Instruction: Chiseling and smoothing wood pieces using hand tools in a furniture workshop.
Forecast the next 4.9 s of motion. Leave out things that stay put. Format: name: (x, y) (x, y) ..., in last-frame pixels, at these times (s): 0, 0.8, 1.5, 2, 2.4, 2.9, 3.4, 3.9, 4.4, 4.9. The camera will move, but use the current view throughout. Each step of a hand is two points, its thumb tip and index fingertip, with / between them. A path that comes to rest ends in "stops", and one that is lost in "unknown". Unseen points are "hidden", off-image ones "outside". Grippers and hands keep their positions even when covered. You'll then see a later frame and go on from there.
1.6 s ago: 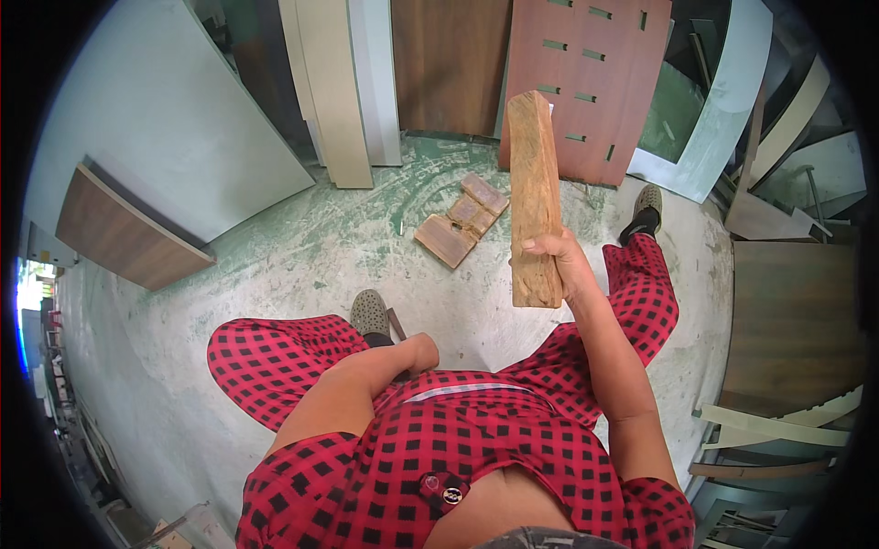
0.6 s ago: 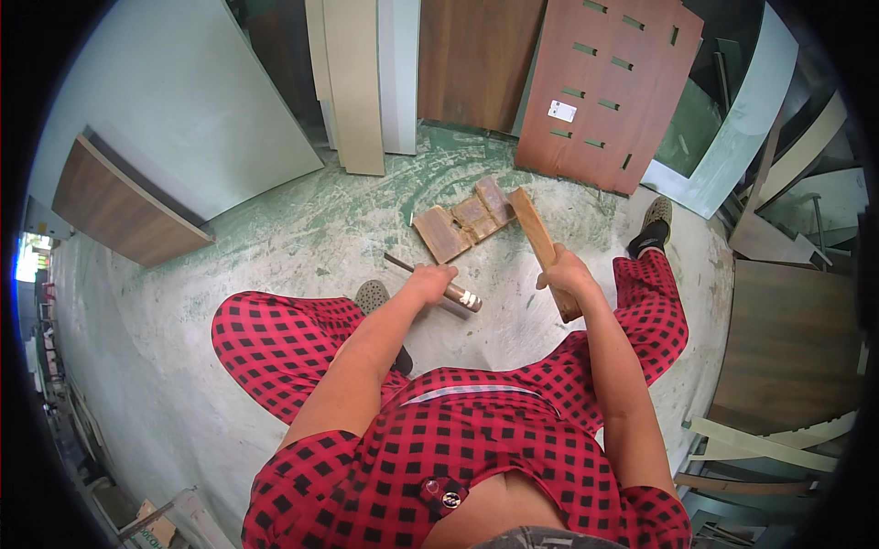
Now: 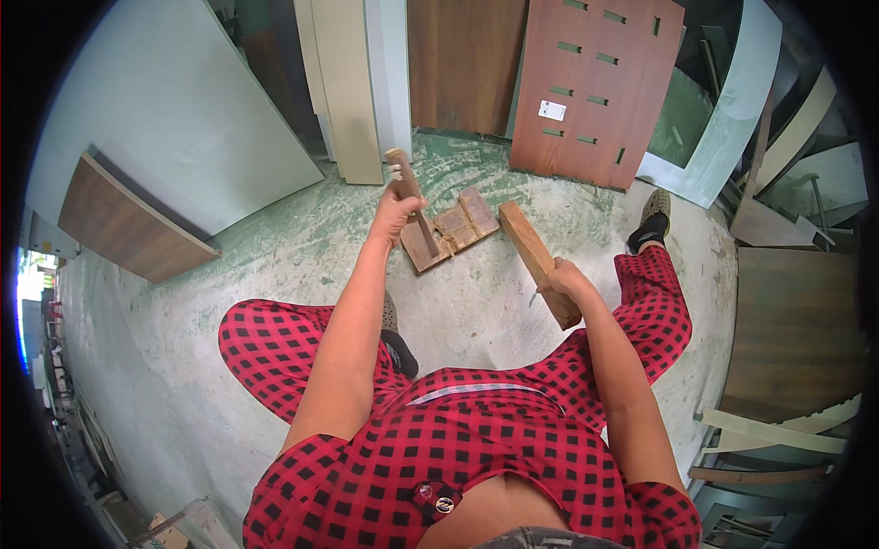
long wooden block: (540, 264) (451, 201) (436, 223) (471, 222) (546, 226) (558, 242) (552, 245) (551, 256) stops
wood-handled chisel: (411, 200) (404, 207) (384, 222) (403, 208) (408, 208) (409, 203) (420, 194) (386, 206) (382, 211) (362, 219)
left hand: (422, 200)/(415, 186) (424, 204)/(414, 199) (401, 209)/(405, 205) (425, 211)/(418, 204) (421, 207)/(412, 200) (423, 208)/(415, 202) (440, 207)/(430, 197) (405, 230)/(404, 199) (388, 227)/(399, 207) (361, 225)/(367, 209)
right hand: (538, 291)/(550, 272) (477, 280)/(491, 218) (457, 284)/(465, 234) (469, 278)/(482, 236) (518, 250)/(544, 237) (548, 265)/(565, 249) (537, 282)/(564, 252) (526, 233)/(538, 214) (495, 18)/outside outside

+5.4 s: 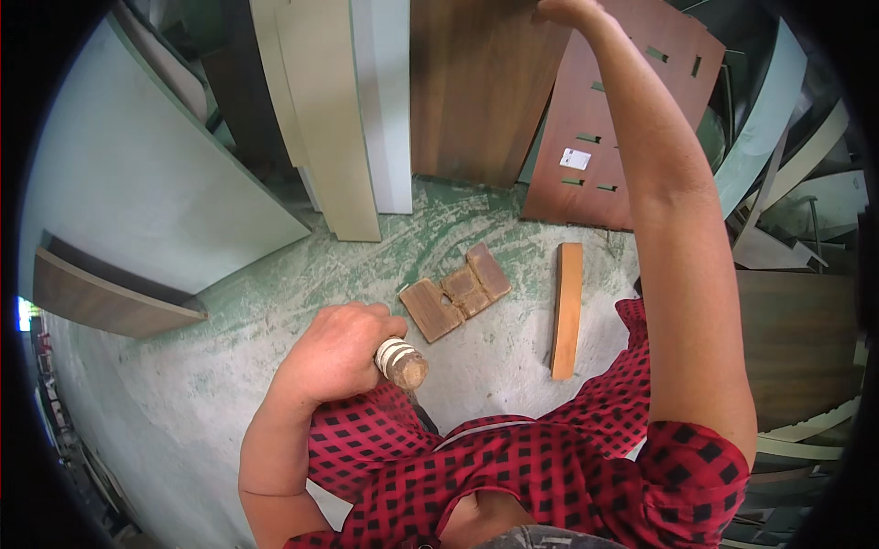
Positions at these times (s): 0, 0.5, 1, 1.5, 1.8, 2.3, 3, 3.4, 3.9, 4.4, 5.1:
wood-handled chisel: (385, 354) (380, 342) (374, 337) (397, 332) (415, 325) (426, 320) hidden hidden (428, 285) stops
left hand: (383, 364)/(387, 344) (381, 360)/(383, 332) (380, 358)/(380, 331) (398, 353)/(406, 325) (408, 345)/(418, 315) (392, 338)/(399, 305) unknown
right hand: (537, 22)/outside (552, 35)/(565, 16) (565, 23)/(576, 21) (549, 23)/(580, 9) (537, 52)/(570, 26) (570, 227)/(571, 216) (345, 450)/(324, 383) (323, 454)/(305, 431) (368, 530)/(365, 453) outside/(360, 503) (397, 540)/(369, 468)

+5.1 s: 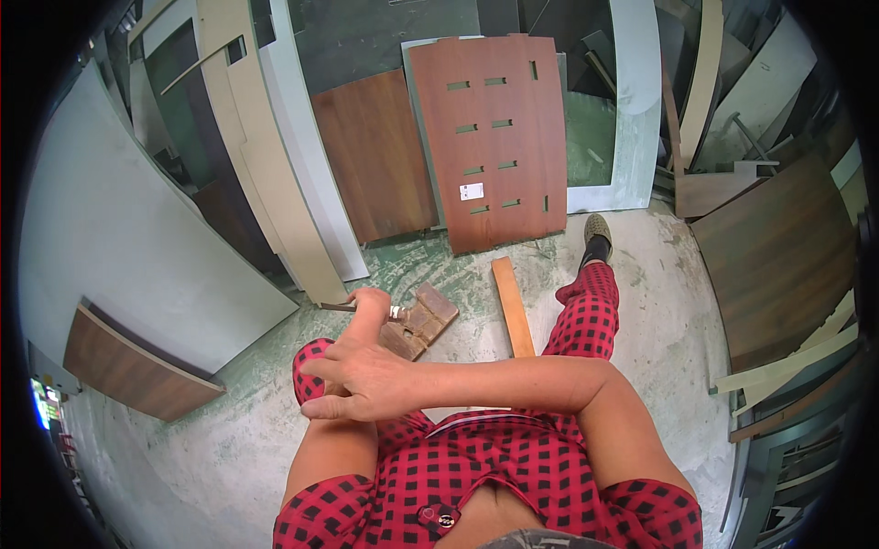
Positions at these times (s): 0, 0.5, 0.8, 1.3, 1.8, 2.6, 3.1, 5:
wood-handled chisel: (371, 309) (352, 317) (352, 316) (355, 335) (371, 366) (409, 387) stops
reddish slotted panel: (489, 143) (489, 143) (489, 143) (489, 143) (489, 143) (489, 143) (490, 140) (581, 201)
left hand: (372, 322)/(375, 310) (381, 322)/(377, 308) (379, 323)/(373, 312) (390, 340)/(382, 329) (388, 362)/(383, 353) (422, 208)/(408, 181) (439, 102)/(418, 94) (521, 231)/(509, 216)
right hand: (312, 427)/(300, 378) (329, 452)/(308, 401) (330, 440)/(299, 389) (347, 466)/(313, 430) (432, 320)/(435, 323) (478, 350)/(482, 329) (476, 359)/(477, 337) (622, 222)/(642, 197)

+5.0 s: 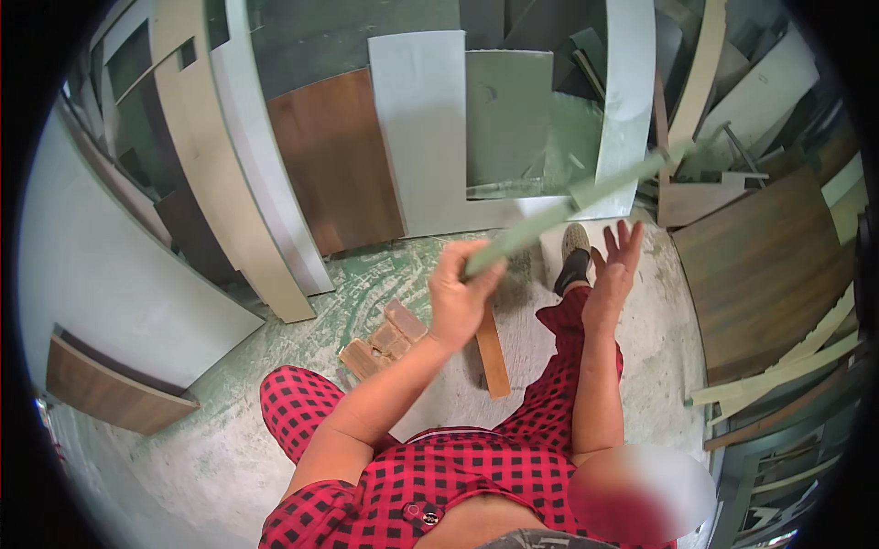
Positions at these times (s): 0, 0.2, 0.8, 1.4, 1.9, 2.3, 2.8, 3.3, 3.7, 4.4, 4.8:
long wooden block: (490, 346) (490, 346) (490, 346) (490, 346) (490, 346) (490, 346) (490, 346) (490, 346) (490, 346) (495, 336) (531, 360)
reddish slotted panel: (563, 220) (584, 273) (594, 296) (556, 205) (495, 160) (489, 155) (503, 175) (512, 190) (485, 172) (495, 191) (484, 189)
left hand: (495, 266)/(483, 248) (536, 329)/(533, 302) (546, 356)/(550, 325) (493, 256)/(490, 236) (432, 169)/(435, 160) (423, 169)/(425, 155) (450, 196)/(449, 181) (463, 213)/(466, 195) (431, 183)/(434, 170) (418, 209)/(420, 195) (414, 202)/(417, 186)
right hand: (610, 258)/(632, 225) (626, 297)/(615, 274) (612, 316)/(606, 290) (619, 258)/(613, 225) (615, 257)/(596, 235) (602, 257)/(579, 237) (617, 243)/(595, 226) (647, 249)/(629, 236) (489, 295)/(506, 270) (491, 358)/(504, 343) (524, 346)/(563, 334)

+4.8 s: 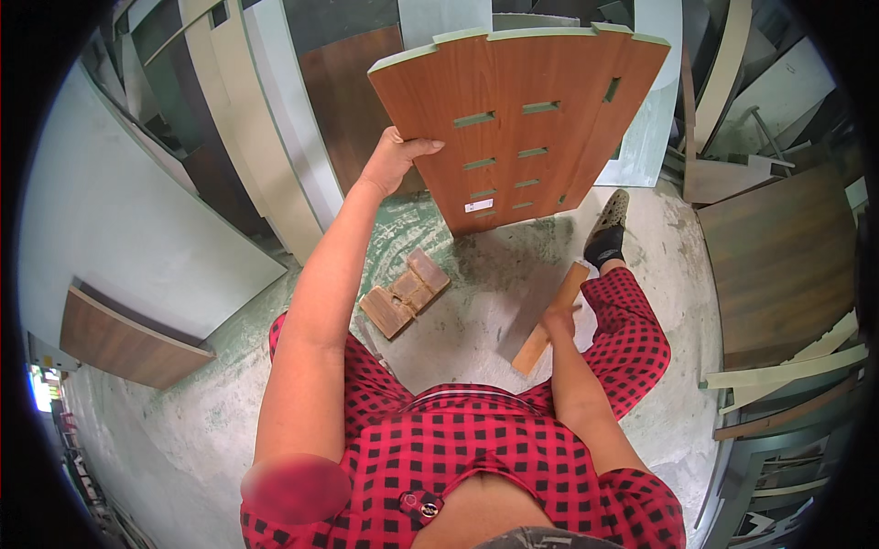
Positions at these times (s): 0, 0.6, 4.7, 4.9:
wood-handled chisel: (378, 354) (378, 354) (305, 327) (232, 366)
notched wood piece: (405, 292) (405, 292) (311, 291) (238, 319)
reddish slotted panel: (512, 137) (514, 157) (387, 195) (337, 258)
left hand: (444, 142)/(447, 129) (425, 173)/(431, 155) (327, 278)/(321, 281) (238, 301)/(242, 304)
right hand: (545, 307)/(584, 299) (656, 111)/(678, 80) (367, 81)/(363, 47) (349, 206)/(335, 167)

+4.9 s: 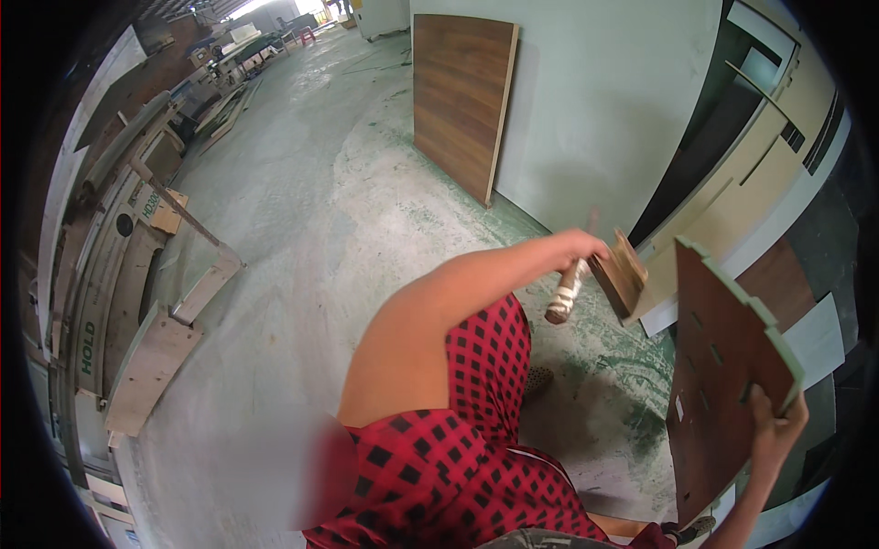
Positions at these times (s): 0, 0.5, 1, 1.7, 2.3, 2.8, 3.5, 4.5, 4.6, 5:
long wooden block: (618, 526) (618, 526) (618, 526) (618, 526) (618, 526) (618, 526) (618, 526) (578, 537) (570, 530) (570, 530)
wood-handled chisel: (573, 273) (447, 265) hidden hidden hidden hidden hidden hidden hidden hidden
notched wood piece: (619, 274) (445, 226) (453, 283) hidden hidden hidden hidden hidden hidden (459, 282)
reddish slotted panel: (721, 384) (630, 320) (643, 373) (618, 389) (624, 395) (632, 414) (604, 424) (598, 429) stops
left hand: (610, 255)/(603, 257) (444, 236)/(439, 240) (454, 331)/(461, 339) (527, 280)/(533, 278) (521, 288)/(530, 299) unknown
right hand: (763, 392)/(777, 368) (641, 322)/(651, 284) (566, 292)/(559, 269) (574, 340)/(592, 328) (676, 466)/(663, 468) (678, 510)/(677, 505) (635, 502)/(623, 519) (622, 525)/(602, 537) (633, 518)/(614, 526) (639, 519)/(623, 530)

